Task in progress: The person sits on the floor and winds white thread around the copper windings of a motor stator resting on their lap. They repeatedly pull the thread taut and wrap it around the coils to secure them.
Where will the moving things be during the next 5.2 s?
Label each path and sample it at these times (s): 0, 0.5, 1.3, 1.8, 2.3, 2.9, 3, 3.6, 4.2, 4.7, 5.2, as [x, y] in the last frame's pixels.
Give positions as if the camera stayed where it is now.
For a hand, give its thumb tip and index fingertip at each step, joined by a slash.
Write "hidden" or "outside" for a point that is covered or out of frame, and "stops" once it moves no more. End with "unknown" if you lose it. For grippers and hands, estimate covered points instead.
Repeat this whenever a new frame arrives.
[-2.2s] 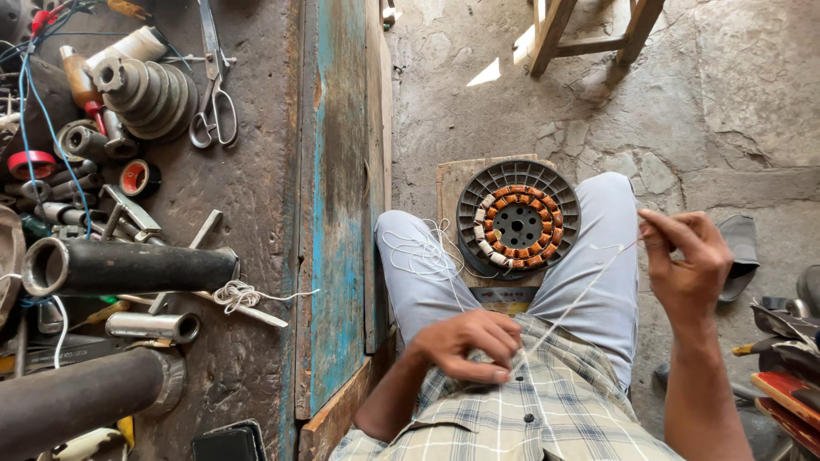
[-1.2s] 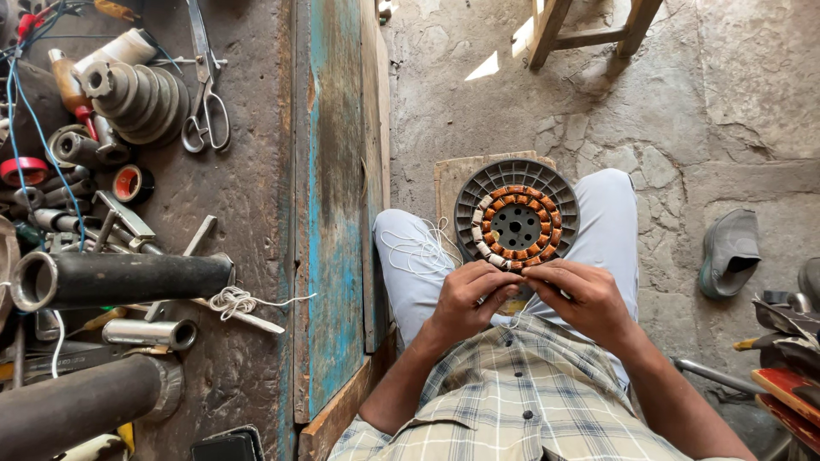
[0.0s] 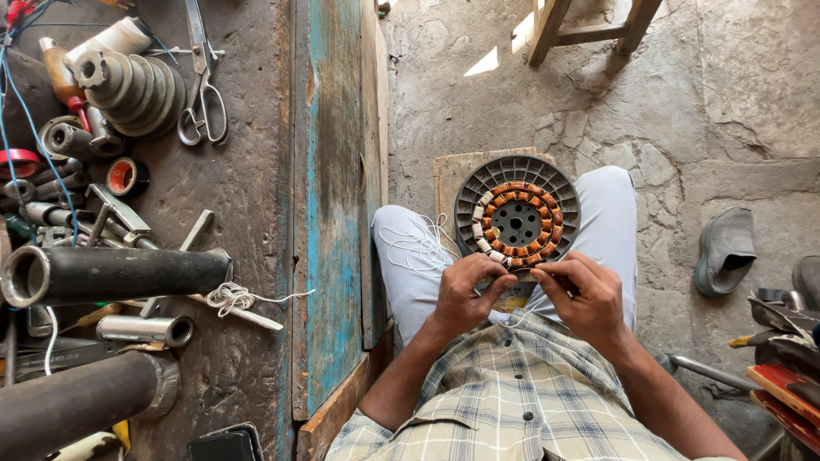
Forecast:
white thread: [425, 248] [422, 247] [417, 243] [417, 247] [416, 247] [414, 247] [415, 245] [422, 249] [488, 282] [508, 274] [535, 265]
left hand: [515, 281]/[505, 276] [502, 276]/[498, 274] [511, 280]/[501, 262] [501, 277]/[498, 261] [505, 278]/[499, 260] [505, 276]/[499, 258] [506, 277]/[500, 258] [515, 284]/[513, 274] [494, 305]/[508, 296] [500, 300]/[513, 298] [505, 301]/[513, 298]
right hand: [535, 274]/[542, 268] [531, 283]/[537, 272] [545, 268]/[549, 267] [554, 260]/[561, 262] [535, 246]/[537, 240] [531, 245]/[531, 238] [528, 247]/[530, 240] [507, 282]/[506, 267] [557, 343]/[545, 310] [603, 257]/[618, 229] [655, 220]/[672, 202]

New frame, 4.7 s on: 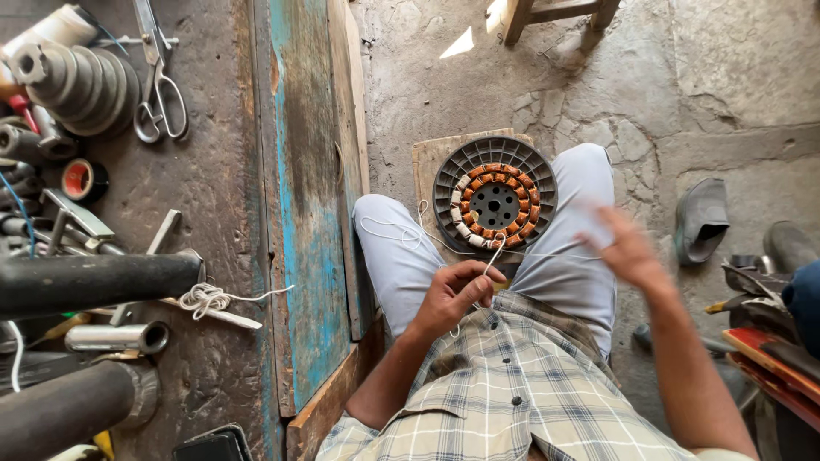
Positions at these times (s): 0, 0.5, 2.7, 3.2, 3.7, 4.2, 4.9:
white thread: [493, 256] [519, 245] [594, 229] [492, 264] [483, 251] [481, 250] [530, 228]
left hand: [485, 282]/[499, 279] [490, 283]/[499, 279] [494, 291]/[504, 287] [487, 294]/[501, 292] [462, 271]/[482, 272] [467, 259]/[493, 261] [498, 263]/[495, 248]
right hand: [586, 232]/[600, 204] [636, 192]/[652, 174] unknown

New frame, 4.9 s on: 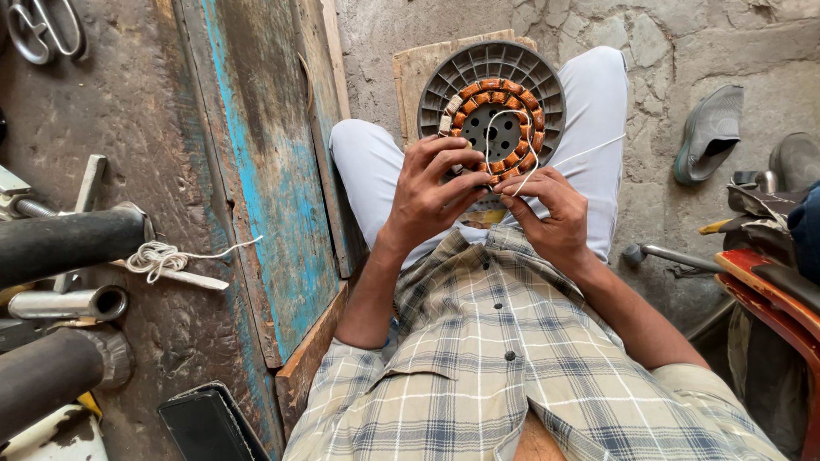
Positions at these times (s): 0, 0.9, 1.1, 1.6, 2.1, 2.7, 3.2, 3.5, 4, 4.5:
white thread: [528, 151] [536, 136] [533, 136] [515, 125] [523, 126] [525, 120] [537, 130] [624, 172] [508, 208] [507, 228]
right hand: [503, 196]/[507, 190] [510, 195]/[513, 191] [505, 201]/[508, 197] [494, 172]/[494, 170] [493, 162]/[505, 162] [501, 164]/[511, 162] [540, 206]/[543, 185] [768, 151]/[750, 165] [505, 231]/[496, 214] [502, 255]/[503, 242]

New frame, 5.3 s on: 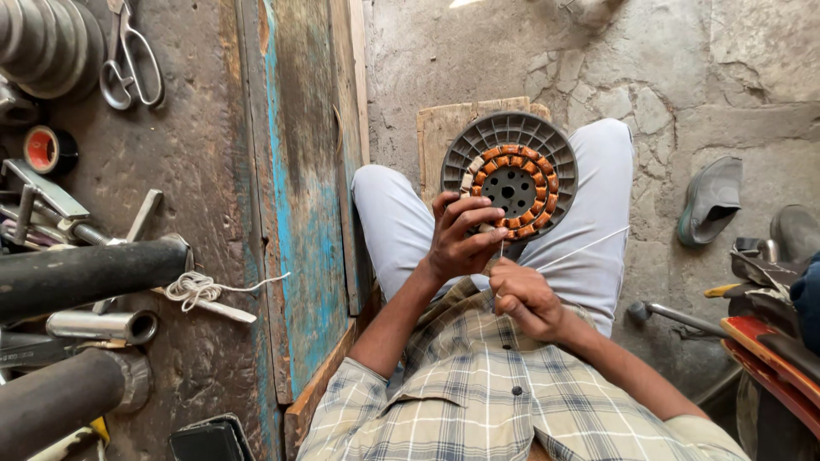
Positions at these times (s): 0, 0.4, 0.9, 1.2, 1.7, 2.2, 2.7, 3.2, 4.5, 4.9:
white thread: [502, 254] [509, 246] [515, 244] [513, 246] [508, 249] [519, 265] [563, 265] [547, 276] [502, 238] [434, 217]
left hand: [506, 239]/[505, 234] [508, 238]/[506, 230] [510, 240]/[505, 225] [509, 242]/[504, 226] [505, 244]/[498, 233] [502, 240]/[497, 226] [526, 278]/[523, 273] [512, 297]/[501, 298] [470, 261]/[461, 242] [337, 222]/[353, 226]
right hand: [508, 301]/[512, 310] [534, 290]/[531, 303] [533, 289]/[538, 301] [529, 291]/[535, 302] [528, 295]/[532, 307] [528, 313]/[523, 301] [635, 265]/[613, 266] [607, 274]/[603, 261] [506, 276]/[505, 264] [617, 206]/[626, 203]

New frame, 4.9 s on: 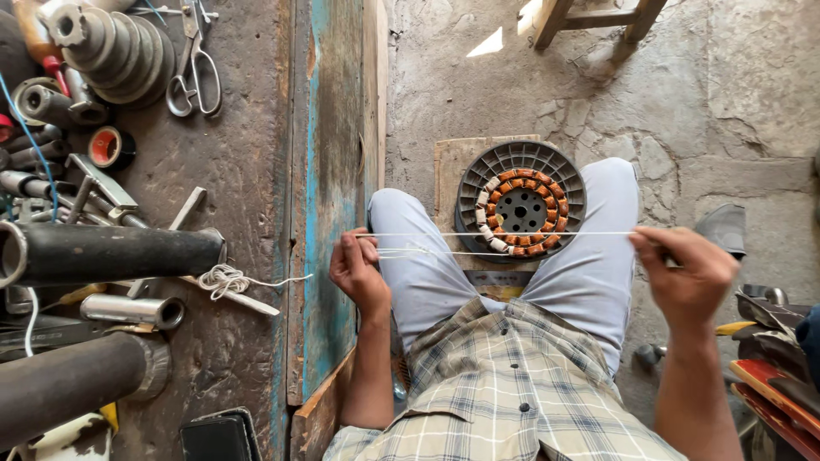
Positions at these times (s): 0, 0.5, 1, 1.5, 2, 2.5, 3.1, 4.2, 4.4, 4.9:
white thread: [448, 238] [495, 260] [488, 252] [437, 234] [451, 242] [449, 241] [456, 240] [440, 242] [442, 237] [436, 233]
left hand: [355, 238]/[369, 244] [454, 266]/[463, 271] [503, 296]/[504, 285] [509, 299]/[506, 259] [466, 245]/[450, 220] [433, 239]/[422, 221] [463, 248]/[435, 211] [453, 356]/[468, 354] [489, 300]/[498, 282] [512, 292]/[515, 278]
right hand: [626, 236]/[634, 234] [561, 267]/[566, 257] [530, 292]/[531, 280] [528, 283]/[532, 272] [561, 258]/[565, 249] [566, 257]/[571, 248] [558, 261]/[564, 251] [620, 221]/[625, 214] [629, 251]/[629, 240] [524, 301]/[517, 285]

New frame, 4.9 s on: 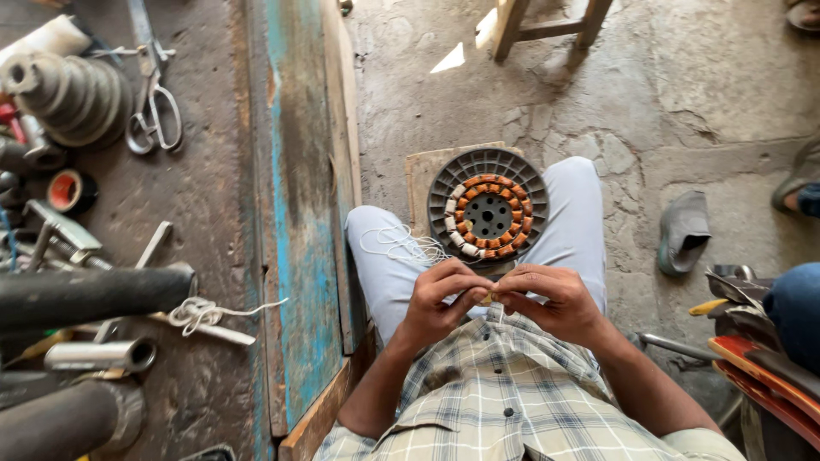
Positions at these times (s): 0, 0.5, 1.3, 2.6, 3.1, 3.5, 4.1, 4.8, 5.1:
white thread: [410, 246] [411, 247] [413, 262] [399, 248] [399, 247] [405, 248] [428, 267] [486, 260] [526, 253]
left hand: [489, 296]/[490, 283] [496, 300]/[491, 284] [476, 282]/[470, 278] [484, 277]/[476, 266] [489, 277]/[482, 263] [496, 290]/[493, 280] [509, 340]/[509, 323] [476, 277]/[494, 281] [475, 284]/[488, 287]
right hand: [501, 303]/[494, 289] [507, 290]/[506, 275] [522, 276]/[531, 268] [517, 233]/[521, 229] [509, 232]/[510, 225] [502, 249]/[504, 237] [496, 340]/[490, 314] [599, 243]/[623, 207] [669, 213]/[659, 220]

